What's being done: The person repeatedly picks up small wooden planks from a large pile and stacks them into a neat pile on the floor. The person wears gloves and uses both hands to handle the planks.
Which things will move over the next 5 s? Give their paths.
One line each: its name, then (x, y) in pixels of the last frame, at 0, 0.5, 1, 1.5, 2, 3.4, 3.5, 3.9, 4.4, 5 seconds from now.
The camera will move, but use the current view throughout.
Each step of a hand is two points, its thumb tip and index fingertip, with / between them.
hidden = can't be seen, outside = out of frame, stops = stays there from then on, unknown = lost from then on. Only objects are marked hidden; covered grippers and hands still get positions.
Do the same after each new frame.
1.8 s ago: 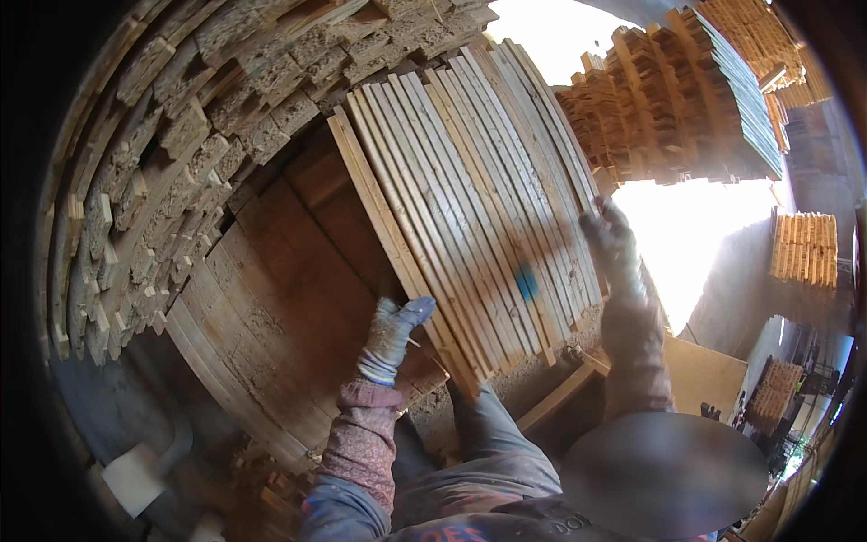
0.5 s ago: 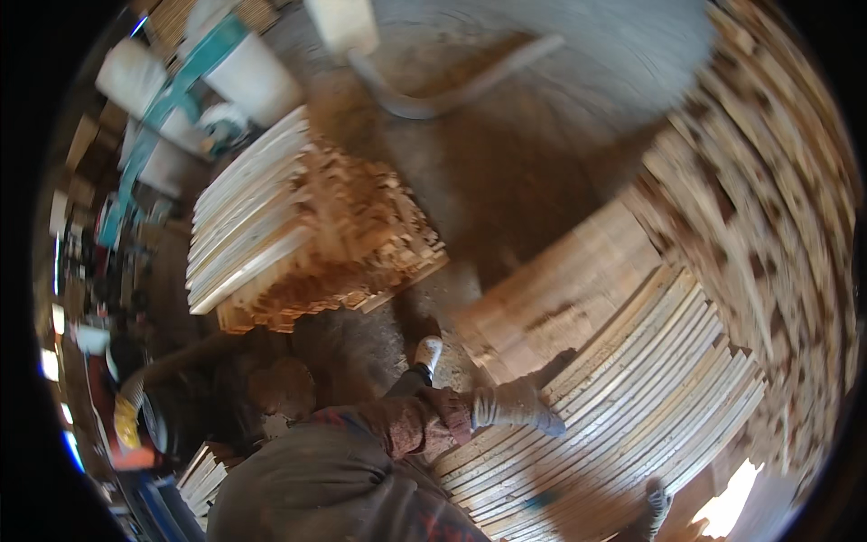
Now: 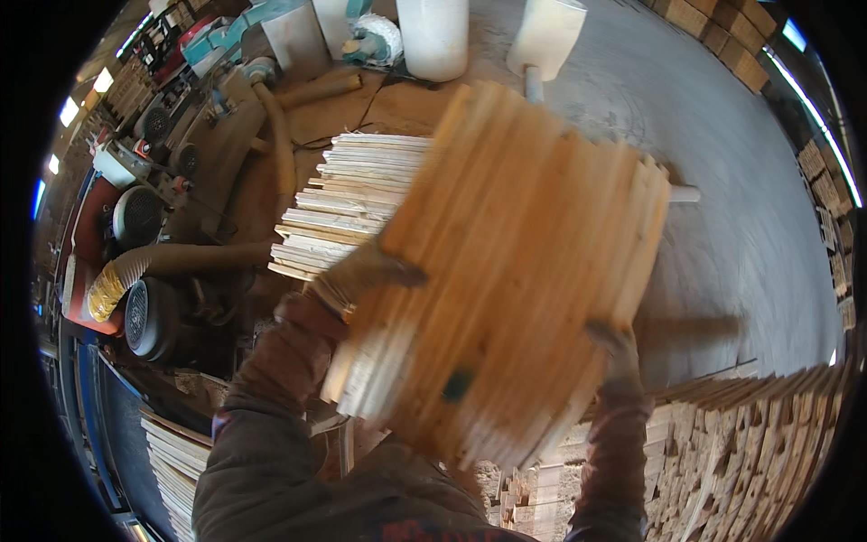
bundle of planks with blue mark: (501, 271) (381, 214) (408, 204) stops
flat wooden plank: hidden hidden (600, 426) (609, 409) (604, 449) (477, 232) (478, 231) hidden hidden hidden
narrow wooden spacer plank: hidden hidden outside outside outside (529, 234) (530, 227) hidden hidden hidden
narrow wooden spacer plank: hidden hidden outside outside outside outside outside outside outside (613, 527)
left hand: (413, 273)/(420, 234) (322, 190)/(312, 190) (409, 168)/(409, 136) (581, 414)/(582, 397) (581, 445)/(574, 432) (435, 306)/(419, 273) (435, 306)/(420, 274) (520, 366)/(528, 344) (582, 399)/(590, 400) (586, 416)/(574, 405)
right hand: (599, 326)/(592, 313) (430, 205)/(476, 211) (550, 478)/(573, 484) outside outside (459, 278)/(503, 257) (456, 283)/(500, 260) (548, 431)/(567, 424) outside (607, 520)/(630, 506)

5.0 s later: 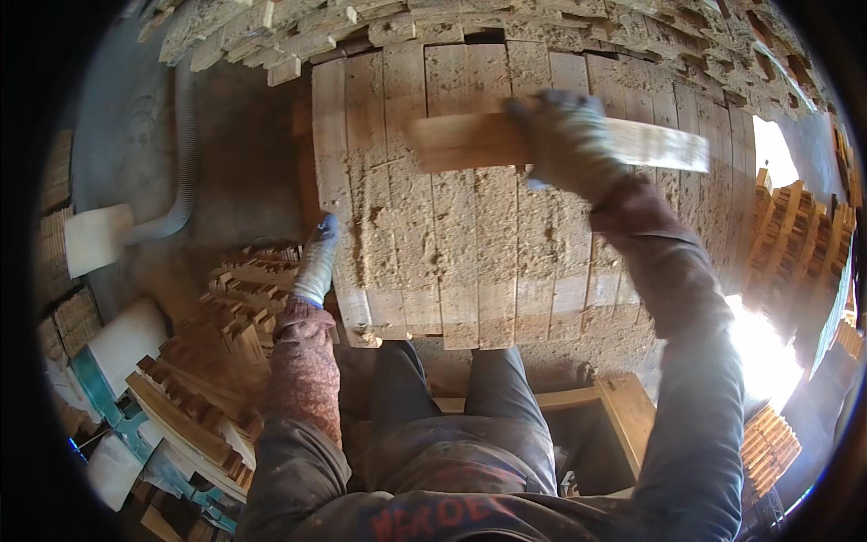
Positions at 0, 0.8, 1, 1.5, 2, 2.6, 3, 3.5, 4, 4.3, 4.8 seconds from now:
narrow wooden spacer plank: (562, 142) (489, 336) (547, 402) (518, 182) (651, 328) (664, 255) (655, 260) (396, 217) (391, 214) (400, 206) hidden
bundle of pale wooden planks: (454, 217) (454, 217) (454, 217) (454, 217) (454, 217) (454, 206) (413, 215) (348, 220) (362, 213) (367, 210) (381, 214)
left hand: (328, 221)/(333, 219) (330, 216)/(359, 219) (355, 230)/(362, 228) (349, 218)/(356, 213) (335, 225)/(338, 226) (381, 237)/(373, 224) (416, 242)/(418, 231) (384, 271)/(325, 226) (351, 234)/(356, 217) (367, 247)/(354, 214) (339, 226)/(340, 208)
right hand: (537, 158)/(513, 103) (476, 334)/(473, 309) (540, 394)/(543, 369) (473, 205)/(461, 194) (645, 326)/(656, 298) (651, 244)/(678, 228) (651, 245)/(694, 255) (397, 250)/(420, 218) (435, 220)/(459, 166) (433, 243)/(459, 194) (438, 216)/(469, 182)

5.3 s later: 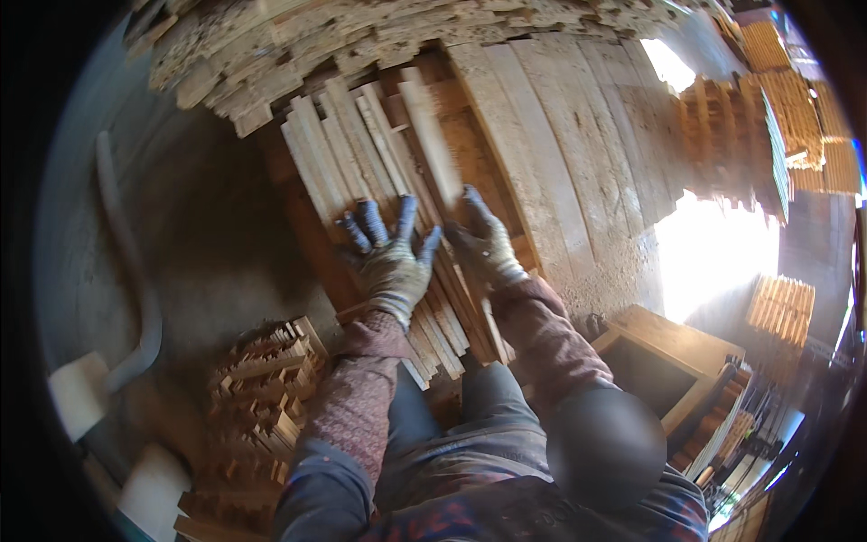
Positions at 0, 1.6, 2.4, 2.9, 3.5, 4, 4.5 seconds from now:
bundle of pale wooden planks: (386, 230) (386, 231) (386, 231) (386, 231) (440, 198) (423, 204) (423, 204)
left hand: (437, 235)/(405, 198) (558, 199)/(544, 200) (531, 229)/(468, 209) (494, 232)/(423, 208) (404, 228)/(358, 219) (577, 147)/(564, 156) (617, 150)/(601, 158)
right hand: (444, 227)/(461, 195) (673, 132)/(666, 138) (621, 203)/(610, 181) (518, 212)/(524, 167) (563, 154)/(575, 142) (646, 126)/(647, 127) (650, 132)/(637, 128)

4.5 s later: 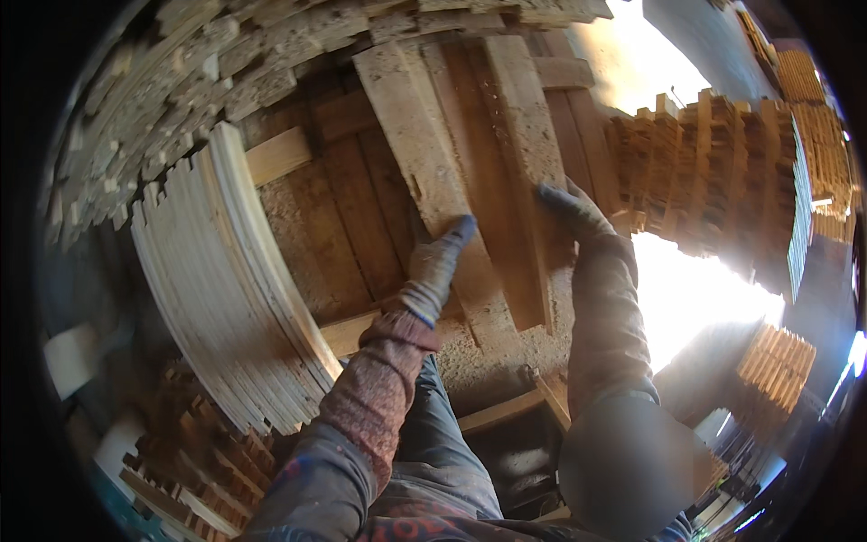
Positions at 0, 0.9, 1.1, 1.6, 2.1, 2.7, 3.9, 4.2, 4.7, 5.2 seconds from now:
bundle of pale wooden planks: (230, 285) (230, 285) (247, 287) (240, 285) (224, 298) (161, 385) (185, 515) (191, 522) (181, 515) (181, 515)
left hand: (467, 219)/(459, 224) (174, 380)/(163, 367) (198, 341)/(179, 333) (192, 336)/(189, 317) (181, 370)/(183, 349) (164, 467)/(152, 436) outside (212, 540)/(225, 541) outside outside/(162, 532)
right hand: (547, 185)/(539, 173) (366, 292)/(387, 257) (350, 283)/(367, 247) (348, 260)/(364, 236) (345, 270)/(349, 266) (174, 309)/(202, 286) (150, 506)/(141, 483) (160, 515)/(146, 495) (90, 440)/(94, 433) (347, 378)/(359, 345)

